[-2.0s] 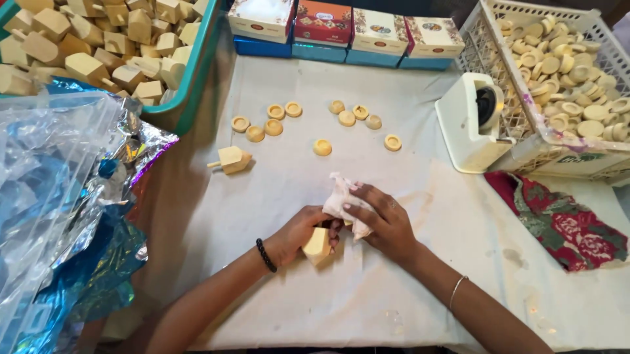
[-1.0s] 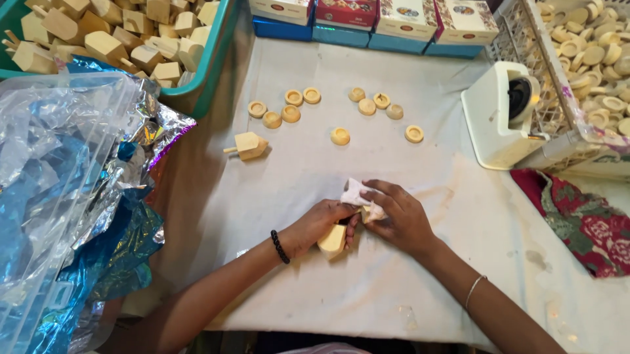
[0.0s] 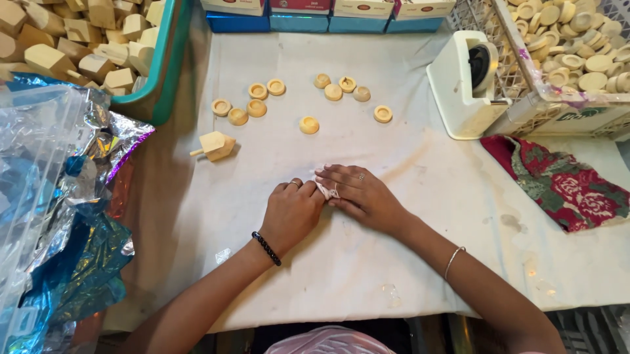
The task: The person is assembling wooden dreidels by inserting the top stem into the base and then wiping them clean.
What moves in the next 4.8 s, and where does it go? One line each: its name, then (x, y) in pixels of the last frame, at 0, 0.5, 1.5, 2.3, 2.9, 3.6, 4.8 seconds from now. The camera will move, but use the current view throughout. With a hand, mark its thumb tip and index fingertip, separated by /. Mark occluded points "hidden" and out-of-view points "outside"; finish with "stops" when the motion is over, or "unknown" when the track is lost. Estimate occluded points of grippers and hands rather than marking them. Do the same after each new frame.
small white cloth: (326, 187) (336, 181) (352, 165) (342, 164) (339, 166) (334, 174) (334, 175)
right hand: (333, 203)/(319, 179) (350, 196)/(335, 187) (377, 181)/(357, 168) (363, 185)/(349, 169) (367, 191)/(344, 176) (355, 198)/(335, 176) (361, 193)/(337, 179)

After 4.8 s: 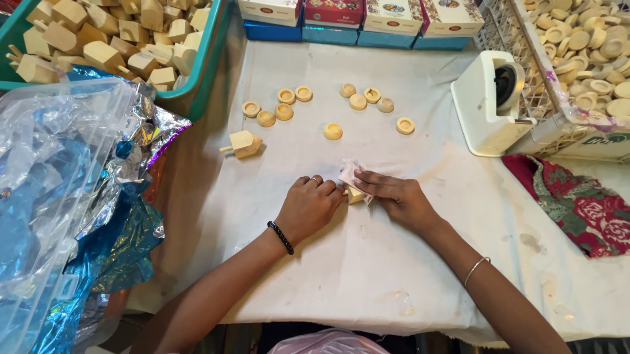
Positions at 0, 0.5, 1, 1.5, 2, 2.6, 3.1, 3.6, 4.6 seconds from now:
small white cloth: (353, 177) (369, 170) (353, 189) (352, 192) (350, 175) (354, 168) (355, 180) (360, 172) (367, 170)
wooden dreidel: (355, 194) (359, 188) (361, 197) (364, 206) hidden hidden hidden hidden (356, 196)
left hand: (341, 199)/(337, 195) (340, 197)/(339, 190) (342, 204)/(348, 197) (344, 202)/(345, 192) (335, 195)/(339, 187) (332, 189)/(332, 181) (349, 201)/(344, 194) (350, 210)/(348, 192) (359, 209)/(357, 188)
right hand: (379, 197)/(356, 181) (387, 186)/(374, 173) (360, 209)/(349, 184) (352, 213)/(350, 189) (358, 205)/(344, 181) (346, 217)/(347, 193) (352, 209)/(354, 189) (358, 202)/(358, 189) (381, 188)/(379, 186)

